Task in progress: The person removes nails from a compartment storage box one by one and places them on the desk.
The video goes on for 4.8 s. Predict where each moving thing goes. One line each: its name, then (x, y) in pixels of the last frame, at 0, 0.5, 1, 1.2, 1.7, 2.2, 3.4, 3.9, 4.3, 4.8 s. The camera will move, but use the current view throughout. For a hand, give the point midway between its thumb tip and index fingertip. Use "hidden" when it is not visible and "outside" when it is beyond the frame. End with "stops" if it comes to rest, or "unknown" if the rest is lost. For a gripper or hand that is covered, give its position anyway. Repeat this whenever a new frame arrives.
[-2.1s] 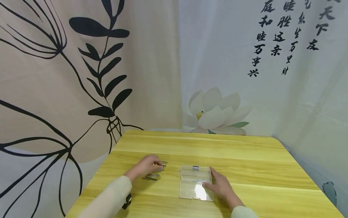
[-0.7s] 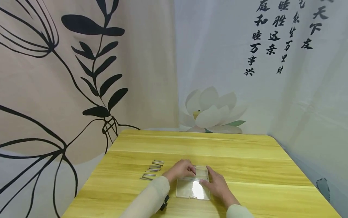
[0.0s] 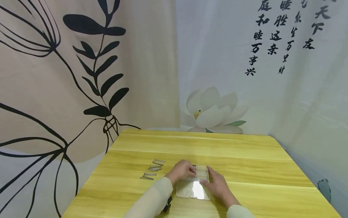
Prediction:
thin metal nail: hidden hidden hidden hidden hidden hidden (194, 165) (176, 155) (166, 154) (158, 160)
left hand: (193, 176) (193, 177) (193, 177) (193, 177) (193, 177) (193, 176) (190, 166) (173, 155) (161, 154) (151, 158)

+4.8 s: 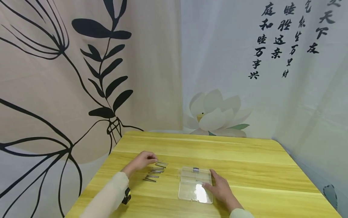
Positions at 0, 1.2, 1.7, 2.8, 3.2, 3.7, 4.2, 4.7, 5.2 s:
thin metal nail: (161, 162) (153, 177) (154, 177) (153, 177) (154, 178) hidden hidden hidden hidden
left hand: (154, 160) (146, 178) (147, 180) (147, 181) (152, 174) (177, 168) (192, 171) (194, 176) (194, 178)

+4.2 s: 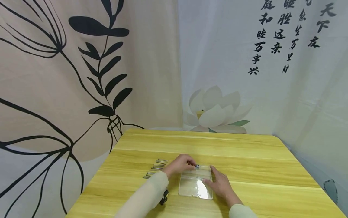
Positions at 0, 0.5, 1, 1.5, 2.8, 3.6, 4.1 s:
left hand: (192, 168) (194, 172) (194, 174) (195, 176) (195, 177) (194, 177) (192, 175)

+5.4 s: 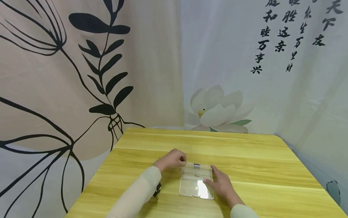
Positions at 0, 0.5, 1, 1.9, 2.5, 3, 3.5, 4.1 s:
thin metal nail: (189, 163) (177, 159) (161, 162) (151, 175) stops
left hand: (181, 164) (169, 160) (153, 163) (143, 177) (144, 177) (144, 174) (151, 170) (174, 165)

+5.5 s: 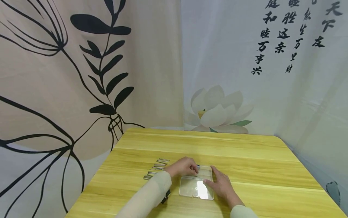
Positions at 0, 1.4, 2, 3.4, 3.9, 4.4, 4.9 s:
thin metal nail: hidden hidden (199, 172) (155, 164) (151, 167) (153, 170) (149, 178)
left hand: (194, 174) (194, 177) (192, 170) (147, 164) (144, 167) (145, 168) (141, 179)

